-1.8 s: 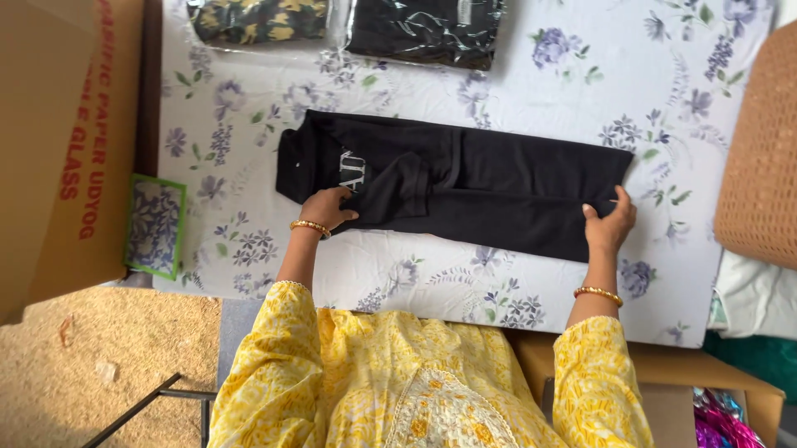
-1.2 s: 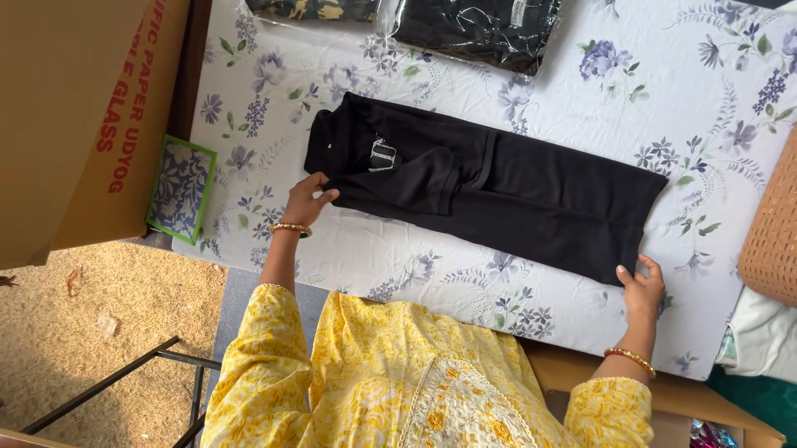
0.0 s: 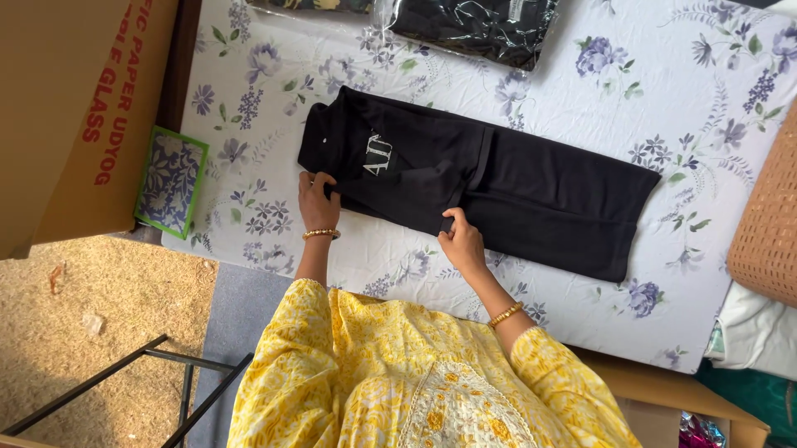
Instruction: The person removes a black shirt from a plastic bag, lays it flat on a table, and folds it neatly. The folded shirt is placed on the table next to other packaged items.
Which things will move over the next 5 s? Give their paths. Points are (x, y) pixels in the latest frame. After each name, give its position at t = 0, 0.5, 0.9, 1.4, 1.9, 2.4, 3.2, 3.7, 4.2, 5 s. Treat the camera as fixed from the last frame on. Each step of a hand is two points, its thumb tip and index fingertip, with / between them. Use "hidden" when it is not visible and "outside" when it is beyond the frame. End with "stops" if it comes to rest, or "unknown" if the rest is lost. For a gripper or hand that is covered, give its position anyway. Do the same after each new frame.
black polo shirt: (476, 183) (474, 182) (481, 183) (485, 180) (483, 177) (464, 179) (442, 177) (444, 176) (413, 172) (382, 159)
left hand: (333, 193)/(331, 184) (402, 218)/(412, 206) (451, 215)/(466, 191) (459, 236)/(482, 202) (444, 247)/(466, 212) (521, 205)/(529, 200) (523, 223)/(532, 196) (527, 234)/(534, 215) (461, 214)/(451, 191) (342, 194)/(342, 195)
right hand: (442, 232)/(448, 215) (447, 183)/(458, 168) (462, 214)/(471, 185) (614, 229)/(622, 217) (613, 223)/(648, 213) (572, 203)/(590, 194) (524, 222)/(537, 198) (555, 219)/(578, 207) (486, 170)/(478, 157) (360, 88)/(356, 77)

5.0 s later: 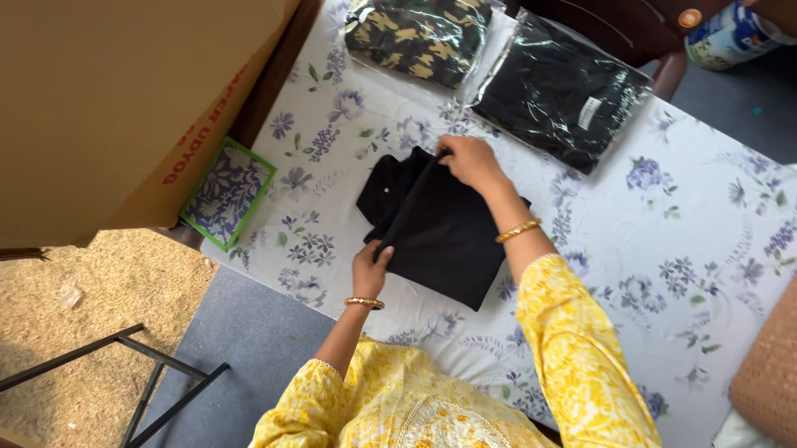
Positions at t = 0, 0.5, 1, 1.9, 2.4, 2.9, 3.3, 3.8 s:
black polo shirt: (442, 227) (427, 231) (551, 207) (503, 266) (499, 261) (496, 253) (495, 251) (504, 262)
left hand: (393, 248)/(391, 247) (374, 247)/(361, 240) (482, 238)/(480, 222) (474, 300)/(481, 298) (456, 300)/(452, 281) (448, 273)/(455, 279) (443, 273)/(450, 270) (462, 284)/(467, 267)
right hand: (442, 160)/(441, 149) (406, 172)/(401, 150) (628, 248)/(630, 218) (517, 323)/(518, 317) (510, 313)/(532, 310) (513, 313)/(513, 316) (521, 314)/(518, 315) (524, 313)/(541, 304)

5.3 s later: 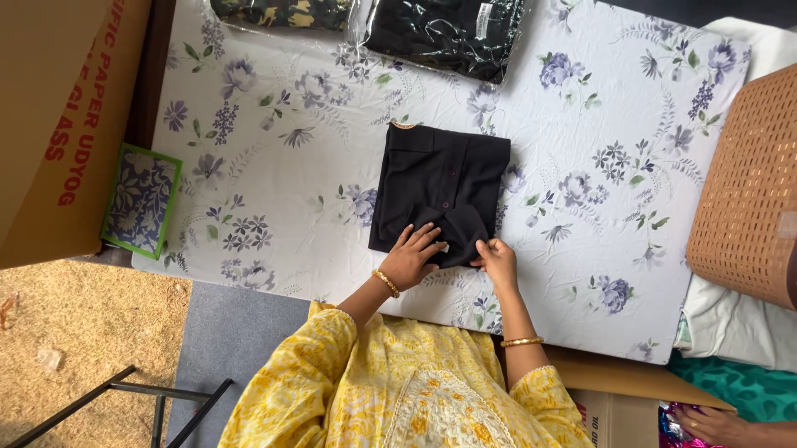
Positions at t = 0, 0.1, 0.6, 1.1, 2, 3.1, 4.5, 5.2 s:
left hand: (437, 268)/(445, 244) (430, 241)/(433, 225) (408, 143)/(405, 144) (381, 196)/(383, 192) (387, 234)/(376, 232) (443, 188)/(446, 151) (387, 245)/(382, 243) (422, 256)/(410, 231)
right hand: (479, 239)/(483, 248) (486, 233)/(489, 237) (498, 156)/(491, 165) (501, 217)/(494, 219) (485, 258)/(481, 247) (458, 184)/(474, 155) (425, 243)/(409, 226) (445, 205)/(433, 207)

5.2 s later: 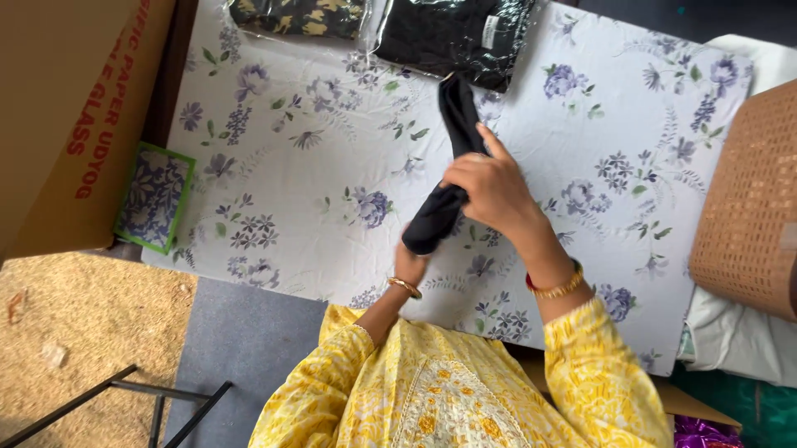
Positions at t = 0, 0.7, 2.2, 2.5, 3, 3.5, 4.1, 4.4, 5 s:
black polo shirt: (456, 168) (466, 180) (464, 202) (465, 198) (459, 200) (462, 193) (459, 199) stops
left hand: (434, 247)/(423, 221) (422, 126)/(420, 100) (399, 248)/(393, 222) (417, 221)/(413, 196) (456, 238)/(465, 212) (444, 205)/(451, 183) (438, 152)/(447, 153) (440, 131)/(457, 128) (447, 183)/(440, 143)
right hand: (463, 187)/(451, 189) (540, 172)/(560, 154) (502, 273)/(517, 255) (498, 233)/(518, 212) (471, 180)/(490, 149) (482, 175)/(507, 147) (439, 178)/(456, 170) (458, 181)/(469, 171) (477, 181)/(500, 153)

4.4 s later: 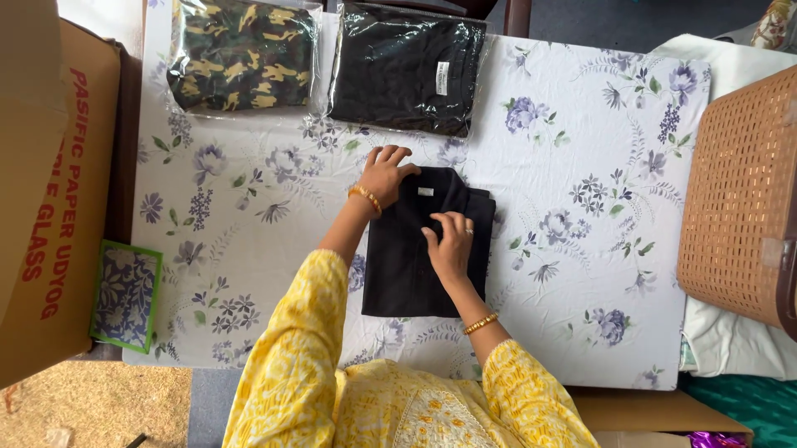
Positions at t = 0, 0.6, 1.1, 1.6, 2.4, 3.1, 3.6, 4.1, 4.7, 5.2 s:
black polo shirt: (427, 246) (427, 248) (429, 244) (432, 248) (432, 248) (443, 243) (450, 236) (448, 239) (445, 243) (444, 249)
left hand: (400, 178)/(417, 172) (414, 230)/(402, 190) (394, 198)/(421, 179) (380, 228)/(366, 199) (172, 286)/(165, 276) (387, 192)/(401, 177) (399, 191)/(404, 184) (390, 193)/(383, 189) (383, 240)/(385, 248) (378, 247)/(376, 255)
right hand: (424, 227)/(434, 215) (445, 222)/(464, 189) (436, 210)/(442, 190) (469, 234)/(498, 207) (469, 291)/(485, 269) (466, 258)/(482, 242) (503, 203)/(523, 188) (501, 200)/(507, 190) (494, 260)/(494, 259) (495, 271)/(498, 270)

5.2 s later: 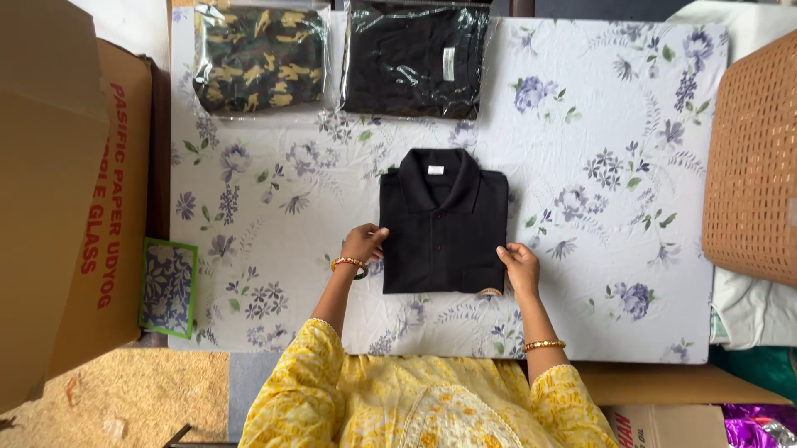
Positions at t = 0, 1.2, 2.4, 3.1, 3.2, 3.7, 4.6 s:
left hand: (382, 230)/(380, 238) (375, 276)/(371, 277) (378, 181)/(367, 165) (417, 220)/(411, 188) (419, 223)/(412, 189) (391, 308)/(403, 279) (216, 278)/(172, 262)
right hand: (498, 248)/(502, 247) (499, 284)/(501, 287) (490, 175)/(506, 167) (435, 218)/(443, 186) (435, 216)/(442, 185) (450, 290)/(457, 258) (591, 339)/(602, 336)

